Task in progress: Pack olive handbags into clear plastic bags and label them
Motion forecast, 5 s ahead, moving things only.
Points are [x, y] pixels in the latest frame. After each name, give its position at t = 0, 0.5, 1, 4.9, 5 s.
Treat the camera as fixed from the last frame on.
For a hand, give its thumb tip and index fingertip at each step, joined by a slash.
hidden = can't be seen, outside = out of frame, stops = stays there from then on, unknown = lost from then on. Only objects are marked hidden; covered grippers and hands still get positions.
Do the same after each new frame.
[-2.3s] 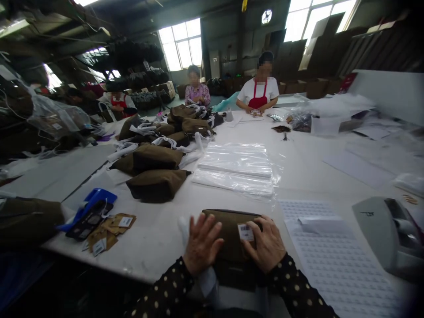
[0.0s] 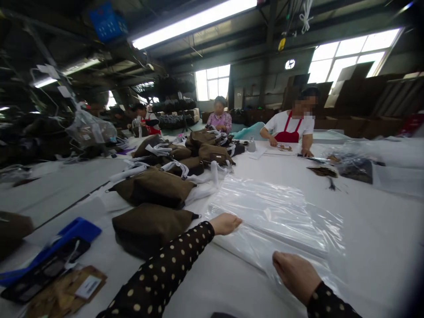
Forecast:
olive handbag: [224, 315] [224, 315] [224, 315] outside outside
clear plastic bag: [255, 240] [256, 285] [264, 302] outside outside
left hand: [240, 223]/[236, 229] [216, 297]/[216, 288] [201, 304]/[202, 310] outside/[142, 266] [172, 310]/[191, 270]

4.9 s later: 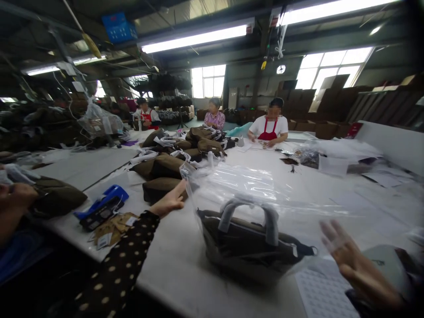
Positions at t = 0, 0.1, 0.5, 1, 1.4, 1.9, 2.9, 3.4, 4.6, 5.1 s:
olive handbag: [250, 247] [251, 243] [251, 193] [238, 238] [240, 224] [240, 224] [240, 224] [240, 224] [236, 234] [233, 229]
clear plastic bag: [252, 225] [251, 224] [254, 185] [235, 256] [236, 235] [236, 235] [236, 235] [236, 235] [237, 254] [234, 249]
white label backing strip: hidden hidden [324, 260] [324, 260] [324, 260] [332, 257] [359, 286] [368, 294] hidden hidden
small white label sticker: hidden hidden hidden hidden hidden hidden hidden hidden [231, 199] [215, 193]
left hand: [185, 193]/[187, 177] [202, 186]/[205, 186] [204, 164]/[207, 174] [193, 255]/[200, 255] [305, 256]/[307, 260] [352, 267]/[333, 246] [388, 291]/[389, 284] [392, 296]/[403, 294] [217, 218]/[220, 209] [219, 216]/[220, 206]
right hand: [329, 243]/[318, 218] [312, 218]/[308, 216] [304, 181]/[306, 185] [277, 290]/[275, 297] [349, 304]/[345, 300] [378, 312]/[375, 302] [391, 299]/[390, 297] [411, 309]/[399, 306] [233, 197]/[231, 202] [217, 190]/[216, 194]

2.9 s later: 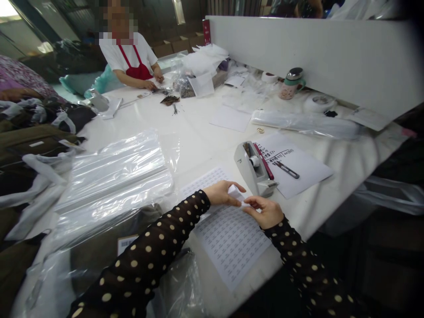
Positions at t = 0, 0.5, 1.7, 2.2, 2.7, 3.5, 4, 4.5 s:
olive handbag: [113, 256] [113, 256] [96, 302] [85, 304] [78, 307] [46, 307] outside [92, 290]
clear plastic bag: [119, 269] [119, 269] [129, 303] [128, 296] [134, 289] outside outside [88, 267]
small white label sticker: hidden hidden [10, 296] outside [45, 277] [14, 295] hidden hidden
left hand: [240, 206]/[243, 192] [243, 208]/[249, 194] outside outside/[34, 298] outside/[47, 289] unknown
right hand: [245, 207]/[245, 203] [251, 211]/[247, 213] [10, 290]/[24, 293] outside/[4, 289] [39, 270]/[55, 272] outside unknown

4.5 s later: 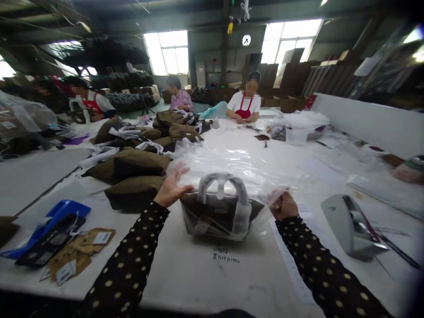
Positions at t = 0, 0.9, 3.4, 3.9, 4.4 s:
olive handbag: [220, 216] [226, 177] hidden [221, 214] [227, 207]
clear plastic bag: [224, 203] [230, 183] hidden [229, 237] [229, 230]
left hand: [190, 184]/[182, 167] [168, 184]/[169, 187] unknown
right hand: [277, 185]/[279, 198] [305, 189]/[300, 189] [376, 231]/[384, 228] [357, 241]/[361, 232] [207, 228]/[201, 213]

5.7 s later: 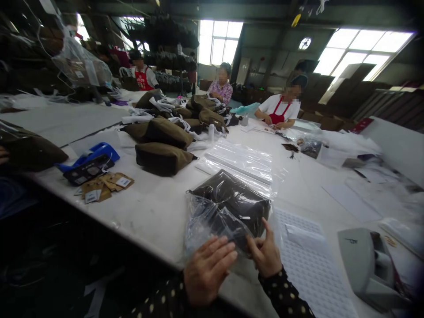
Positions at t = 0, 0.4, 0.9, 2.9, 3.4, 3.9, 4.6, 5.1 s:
olive handbag: [164, 158] [164, 158] [164, 158] [152, 148] [176, 178] [220, 235] [212, 255] [225, 222]
left hand: [219, 258]/[225, 245] [224, 231]/[224, 214] [223, 232]/[226, 217] [176, 137]/[174, 138] unknown
right hand: [248, 237]/[263, 221] [254, 219]/[254, 224] [234, 198]/[245, 192] unknown

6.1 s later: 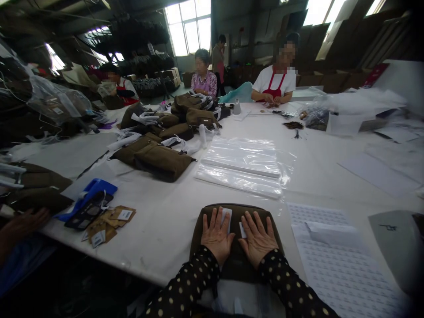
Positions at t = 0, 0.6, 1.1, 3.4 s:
clear plastic bag: hidden [241, 178] [237, 178] [237, 229]
left hand: [232, 235]/[229, 215] [206, 190]/[209, 187] [224, 169]/[221, 170] [192, 254]/[187, 236]
right hand: [244, 240]/[241, 219] [276, 207]/[276, 189] [253, 184]/[253, 185] [284, 286]/[288, 268]

